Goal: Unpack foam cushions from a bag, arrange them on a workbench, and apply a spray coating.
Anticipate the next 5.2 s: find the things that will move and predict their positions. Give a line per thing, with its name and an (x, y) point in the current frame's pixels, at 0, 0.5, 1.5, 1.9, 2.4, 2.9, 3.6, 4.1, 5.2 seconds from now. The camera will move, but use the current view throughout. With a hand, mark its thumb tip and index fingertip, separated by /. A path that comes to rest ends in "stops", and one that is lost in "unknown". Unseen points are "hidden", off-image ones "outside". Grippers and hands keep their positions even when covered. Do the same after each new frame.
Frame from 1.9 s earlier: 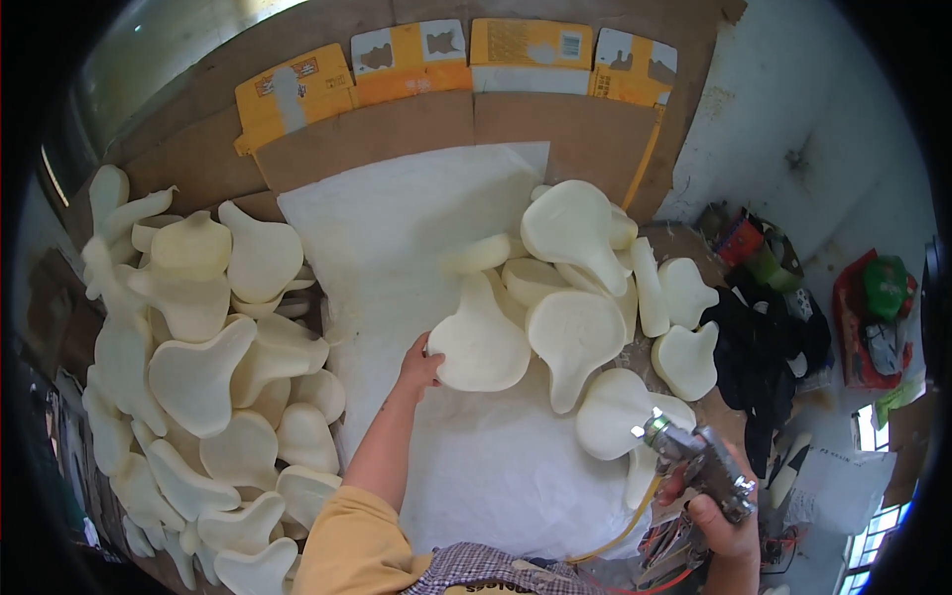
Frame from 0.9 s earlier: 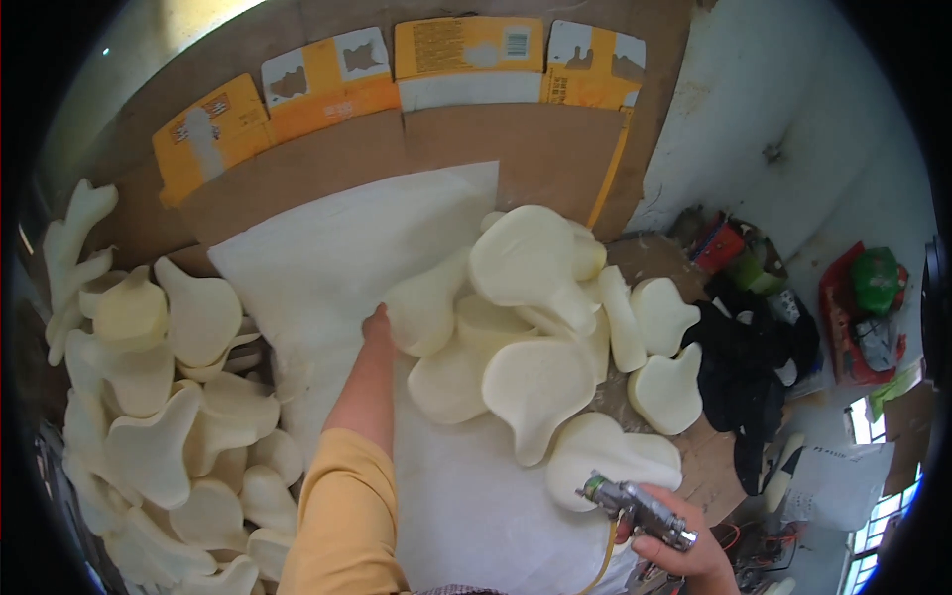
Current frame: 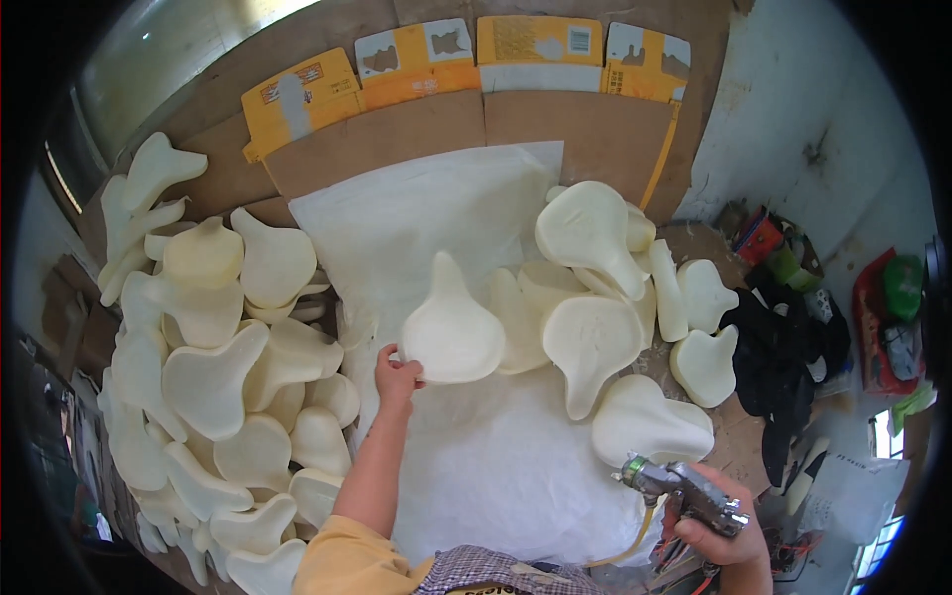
metal spray gun: (689, 492) (688, 478) (723, 520) (742, 548) (771, 494) (791, 428) (766, 495) (725, 564) (875, 472)
cream foam saddle cushion: (592, 344) (592, 344) (592, 344) (592, 344) (216, 210) hidden hidden hidden hidden
cream foam saddle cushion: (586, 232) (586, 232) (586, 232) (586, 232) (586, 232) (594, 232) (268, 195) hidden hidden
cream foam saddle cushion: (647, 424) (647, 424) (647, 424) (647, 424) (647, 424) (647, 424) (647, 424) (595, 407) (307, 525)
cream foam saddle cushion: (674, 468) (674, 468) (674, 468) (674, 468) (674, 468) (674, 468) (674, 468) (674, 468) (689, 448)
left hand: (420, 365)/(402, 347) (486, 348)/(474, 341) (490, 319)/(474, 299) (546, 347)/(526, 327) (304, 295)/(311, 288) (546, 254)/(522, 241) (581, 417)/(572, 369) (546, 422)/(551, 387) (630, 435)/(608, 411)
right hand: (678, 531)/(681, 473) (677, 517)/(681, 459) (712, 556)/(718, 500) (726, 576)/(741, 527) (763, 525)/(769, 475) (780, 453)/(785, 408) (754, 524)/(766, 478) (712, 589)/(725, 546) (865, 507)/(880, 462)

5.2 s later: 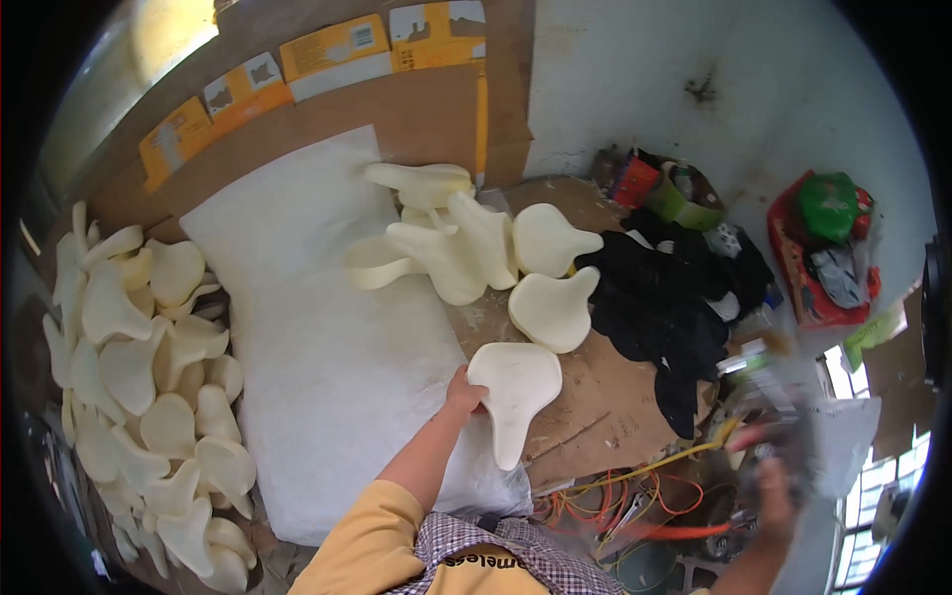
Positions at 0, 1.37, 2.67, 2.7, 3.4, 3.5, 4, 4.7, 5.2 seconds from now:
metal spray gun: (773, 409) (605, 333) (568, 334) (575, 329) (577, 357) (566, 363) (538, 372) (576, 355) (616, 348)
cream foam saddle cushion: (379, 265) (387, 258) (156, 325) (139, 319) (155, 281) (155, 281) hidden hidden hidden
cream foam saddle cushion: (515, 387) (133, 246) hidden hidden hidden hidden hidden hidden hidden
cream foam saddle cushion: (445, 260) (445, 260) (445, 260) (445, 260) (390, 306) (377, 316) (357, 397) (107, 215) (107, 215)
cream foam saddle cushion: (486, 238) (486, 238) (486, 238) (486, 238) (486, 238) (486, 238) (486, 238) (486, 238) (440, 264)
left hand: (489, 386)/(470, 365) (416, 262)/(421, 277) (264, 339)/(276, 328) (255, 333)/(269, 321) (379, 351)/(378, 342) (366, 358)/(366, 349) (342, 428)/(342, 420) (427, 291)/(431, 295) (424, 320)/(409, 292)
right hand: (764, 461)/(785, 396) (603, 350)/(598, 324) (571, 364)/(561, 319) (571, 357)/(563, 315) (579, 382)/(566, 342) (563, 392)/(548, 351) (541, 401)/(528, 356) (570, 377)/(568, 343) (614, 370)/(606, 335)

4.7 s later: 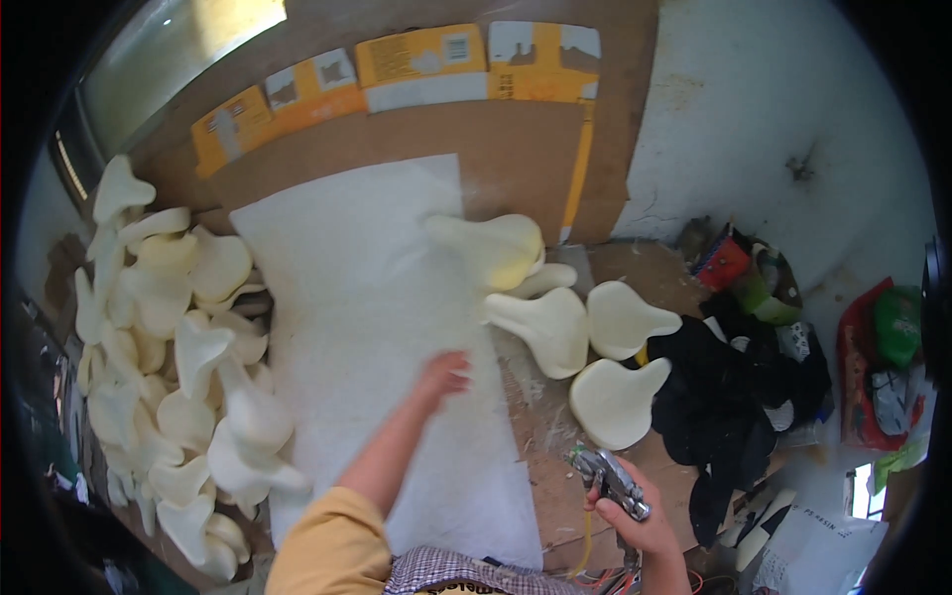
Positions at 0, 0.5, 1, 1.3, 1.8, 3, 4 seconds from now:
metal spray gun: (611, 480) (656, 491) (620, 481) (630, 434) (613, 410) (580, 548) (598, 586)
cream foam saddle cushion: (547, 327) (478, 351) (329, 337) hidden hidden hidden hidden
yellow-tinged foam saddle cushion: (495, 248) (495, 248) (495, 248) (495, 248) (495, 248) (427, 525) (377, 426)
cream foam saddle cushion: (489, 300) (489, 300) (489, 300) (489, 300) (507, 303) (472, 448) (472, 448)
left hand: (461, 354)/(464, 356) (452, 388)/(441, 352) (311, 376)/(316, 367) (375, 295)/(371, 287) (500, 288)/(490, 276) (397, 520)/(377, 513) (339, 440)/(330, 425)
right hand: (599, 506)/(606, 463) (647, 520)/(649, 470) (616, 519)/(618, 452) (622, 455)/(620, 418) (604, 426)/(606, 401) (569, 578)/(576, 531) outside/(586, 567)

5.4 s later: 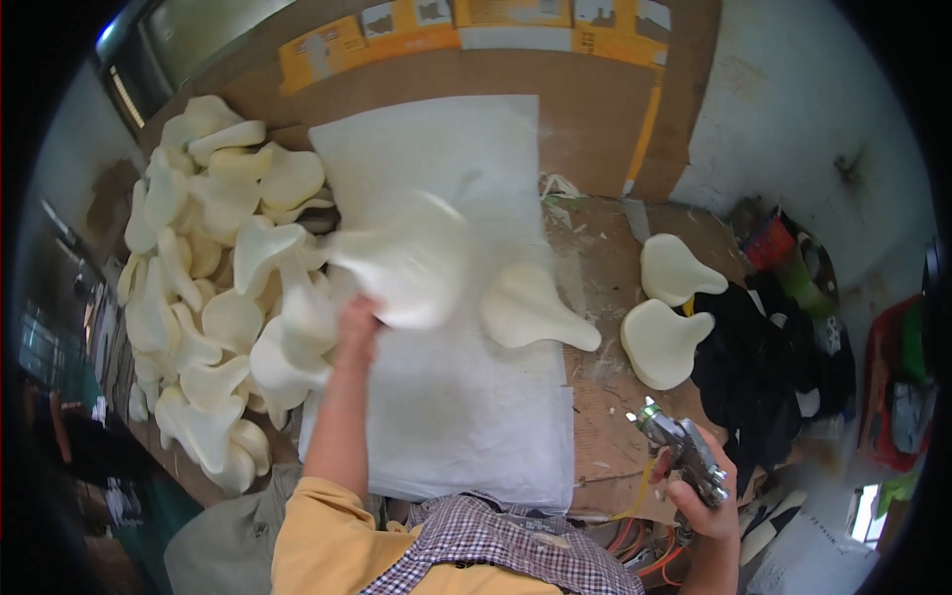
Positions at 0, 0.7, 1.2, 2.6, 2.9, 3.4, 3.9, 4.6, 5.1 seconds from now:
metal spray gun: (686, 451) (661, 456) (643, 464) (690, 494) (720, 451) (700, 471) (728, 424) (731, 456) (616, 388)
cream foam saddle cushion: (409, 268) (398, 235) stops
cream foam saddle cushion: (531, 309) (498, 277) (464, 314) (146, 210) stops
cream foam saddle cushion: (662, 342) (662, 342) (662, 342) (550, 316) (511, 361) (511, 361) (511, 361) (477, 396) (282, 139)
cream foam saddle cushion: (675, 269) (675, 269) (675, 269) (675, 269) (675, 269) (661, 274) (584, 300) (500, 342) (313, 119)
left hand: (382, 298)/(380, 288) (451, 297)/(471, 303) (421, 322)/(454, 334) (503, 332)/(492, 314) (447, 315)/(428, 303) (637, 243)/(624, 225) (534, 303)/(533, 284) (451, 354)/(450, 338) (272, 190)/(285, 181)
right hand: (669, 490)/(681, 429) (648, 484)/(658, 433) (632, 494)/(639, 441) (675, 520)/(687, 472) (709, 473)/(717, 434) (687, 485)/(699, 458) (719, 451)/(727, 410) (713, 482)/(729, 435) (602, 402)/(610, 387)

